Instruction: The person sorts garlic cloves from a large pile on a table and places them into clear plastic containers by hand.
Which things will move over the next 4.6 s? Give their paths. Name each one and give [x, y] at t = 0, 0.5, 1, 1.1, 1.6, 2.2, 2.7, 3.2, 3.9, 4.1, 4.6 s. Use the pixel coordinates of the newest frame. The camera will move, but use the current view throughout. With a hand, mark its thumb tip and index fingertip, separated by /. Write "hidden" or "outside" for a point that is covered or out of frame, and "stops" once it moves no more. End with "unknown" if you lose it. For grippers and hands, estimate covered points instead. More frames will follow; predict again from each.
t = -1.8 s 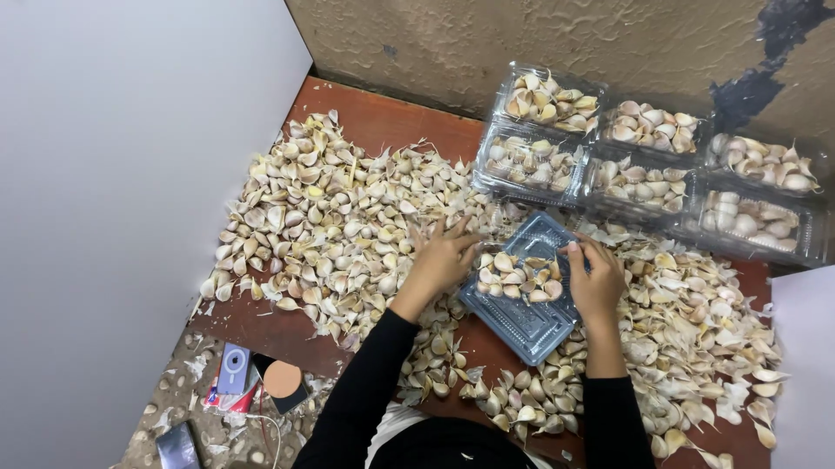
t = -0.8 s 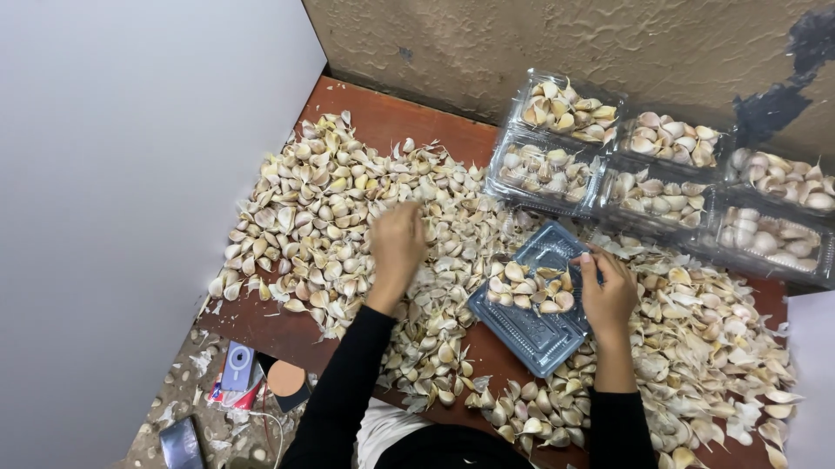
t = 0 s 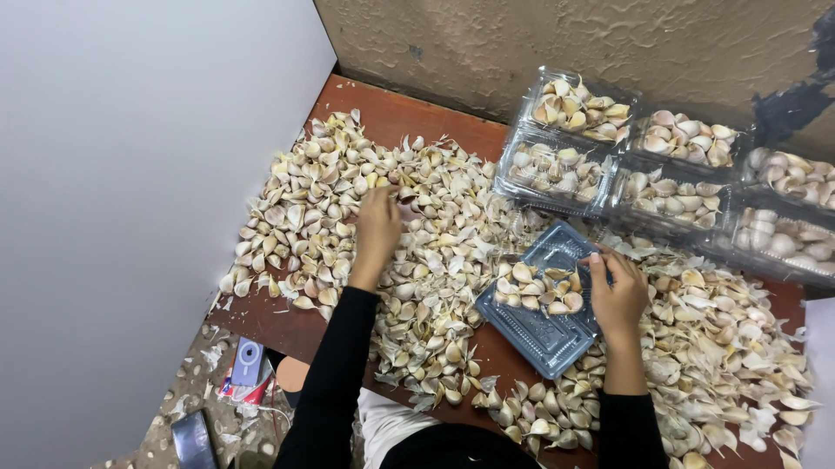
small handful of garlic cloves: hidden hidden [440, 222] [431, 222] [435, 231] [433, 229] [428, 232] [456, 239] hidden hidden hidden
left hand: [394, 206]/[402, 191] [453, 221]/[458, 197] [445, 199]/[459, 198] [426, 195]/[454, 192] [422, 204]/[456, 198] [461, 241]/[447, 233] [427, 191]/[450, 203] [469, 211]/[468, 227] [584, 293]/[594, 276] [582, 277]/[594, 274] [541, 274]/[558, 241]

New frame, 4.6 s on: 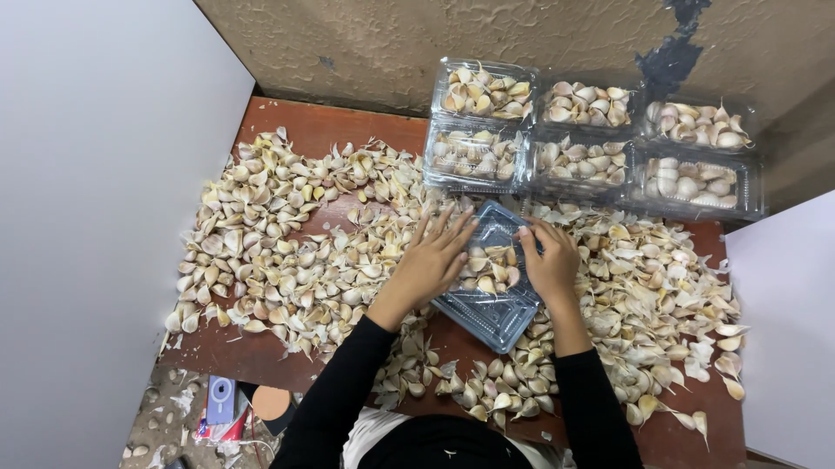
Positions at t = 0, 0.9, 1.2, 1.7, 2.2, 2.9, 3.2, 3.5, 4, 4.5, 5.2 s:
clear plastic clamshell container filled with garlic: [485, 264] [479, 264] [479, 268] [482, 266] [502, 253] [598, 143] [596, 139] [595, 142] [593, 147] stops
bluish stack of open plastic clamshell containers: [494, 279] [494, 279] [494, 279] [494, 279] [494, 279] [494, 279] [494, 279] [494, 279] [494, 279] [494, 279] [480, 297]
left hand: [468, 257]/[479, 223] [432, 247]/[424, 214] [437, 261]/[424, 221] [437, 257]/[427, 217] [457, 240]/[445, 201] [556, 132]/[548, 81] [560, 131]/[554, 89] [560, 134]/[561, 96] [556, 142]/[563, 101] [484, 216]/[504, 185] [406, 255]/[409, 232]
right hand: [524, 230]/[522, 239] [524, 230]/[524, 242] [521, 233]/[527, 256] [529, 235]/[535, 259] [553, 255]/[547, 235] [661, 155]/[687, 121] [644, 148]/[661, 120] [647, 153]/[663, 127] [649, 172]/[660, 146] [552, 230]/[551, 215] [489, 246]/[482, 230]

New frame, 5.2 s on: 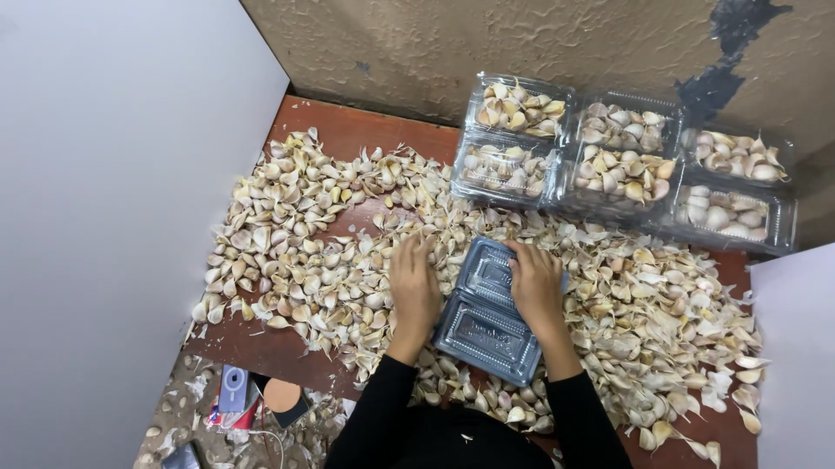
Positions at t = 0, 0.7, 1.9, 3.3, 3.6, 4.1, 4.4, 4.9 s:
a few garlic cloves: hidden hidden hidden [480, 266] [491, 287] [493, 286] [480, 283] [477, 283]
left hand: [429, 265]/[434, 242] [446, 242]/[445, 217] [423, 245]/[430, 227] [466, 246]/[491, 242] [461, 237]/[490, 227] [465, 265]/[490, 243] [464, 278]/[484, 252] [433, 269]/[449, 249]
right hand: [512, 261]/[506, 245] [510, 263]/[504, 245] [509, 262]/[503, 246] [509, 263]/[504, 244] [512, 260]/[504, 242] [511, 301]/[508, 280] [484, 291]/[480, 277] [477, 286]/[473, 268]

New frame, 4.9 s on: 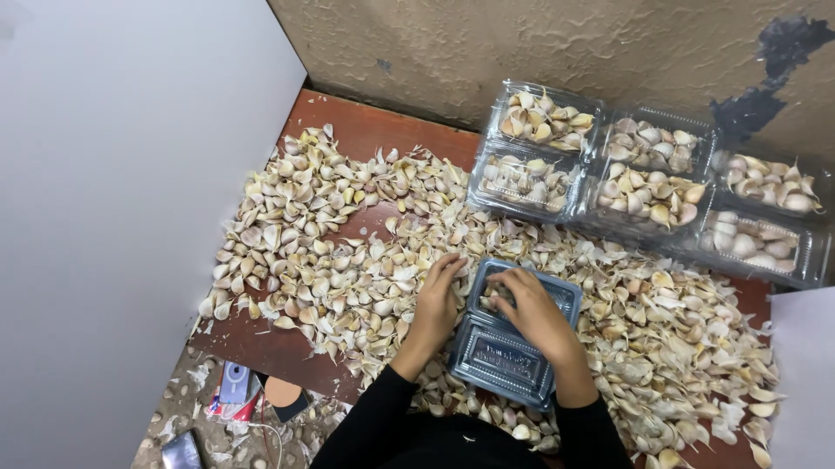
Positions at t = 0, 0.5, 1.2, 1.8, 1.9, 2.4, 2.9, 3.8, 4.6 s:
handful of garlic cloves: hidden hidden hidden hidden [418, 237] [449, 254] [456, 237] [451, 231] [440, 245]
left hand: [449, 281]/[467, 262] [324, 203]/[287, 178] [420, 252]/[440, 226] [398, 260]/[391, 229] [402, 246]/[401, 227] [415, 227]/[431, 222] [404, 231]/[414, 222] [439, 252]/[431, 238] [423, 226]/[443, 215]
right hand: [493, 301]/[489, 282] [431, 240]/[421, 203] [446, 258]/[435, 255] [437, 236]/[431, 211] [434, 229]/[418, 216] [463, 219]/[441, 215] [475, 218]/[458, 208] [458, 230]/[453, 217] [459, 223]/[443, 226]

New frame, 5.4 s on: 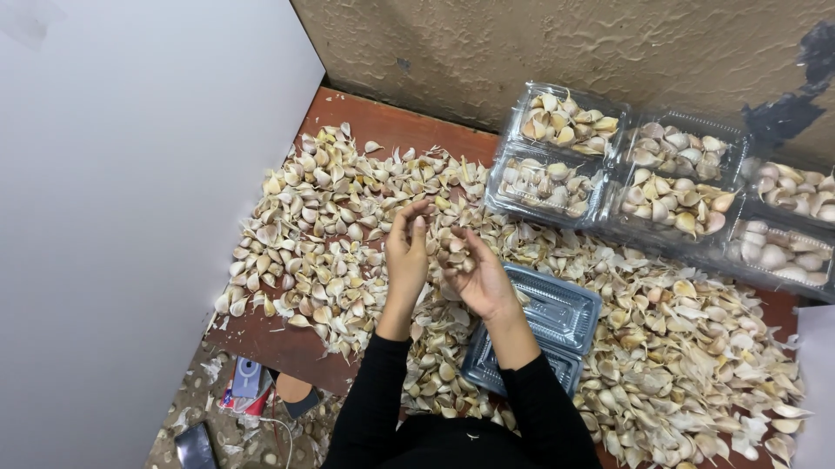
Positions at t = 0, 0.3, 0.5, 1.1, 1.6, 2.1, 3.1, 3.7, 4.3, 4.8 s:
handful of garlic cloves: [455, 253] [492, 252] [519, 252] [533, 258] [517, 258] [523, 261] [478, 266] [526, 267] [519, 266] [499, 273]
left hand: [421, 221]/[428, 205] [424, 240]/[426, 224] [477, 291]/[472, 264] [418, 243]/[424, 230] [458, 271]/[461, 254] [441, 244]/[451, 226] [478, 243]/[493, 242] [450, 269]/[454, 253] [450, 252]/[459, 226] [507, 270]/[523, 250]
right hand: [471, 233]/[454, 232] [513, 220]/[495, 223] [531, 221]/[520, 231] [541, 228]/[534, 244] [525, 232]/[517, 245] [533, 236]/[523, 244] [499, 243]/[475, 243] [535, 236]/[531, 262] [531, 239]/[522, 247] [506, 252]/[498, 256]

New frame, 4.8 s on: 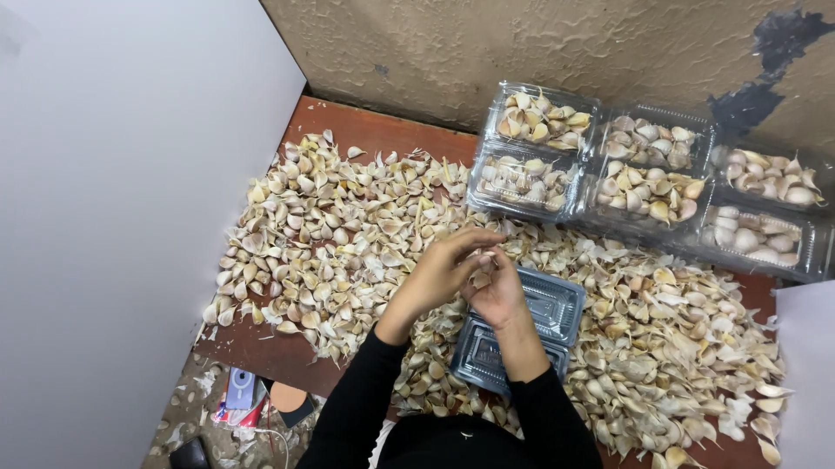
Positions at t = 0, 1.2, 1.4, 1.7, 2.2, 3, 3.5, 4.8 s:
bluish stack of open plastic clamshell containers: [519, 332] [518, 331] [521, 331] [521, 331] [521, 331] [521, 331] [508, 323] [504, 318]
handful of garlic cloves: [483, 267] [571, 280] [553, 281] [545, 290] [566, 288] [581, 289] hidden [552, 280]
left hand: [486, 262]/[501, 242] [506, 273]/[525, 265] [513, 274]/[528, 258] [500, 271]/[519, 254] [483, 270]/[492, 262] [463, 254]/[476, 255] [479, 272]/[469, 272] [432, 240]/[449, 233]
right hand: [489, 246]/[481, 251] [597, 256]/[576, 278] [596, 255]/[566, 278] [592, 257]/[560, 286] [599, 259]/[576, 278] [609, 257]/[580, 275] [571, 258]/[569, 265] [572, 258]/[564, 251]

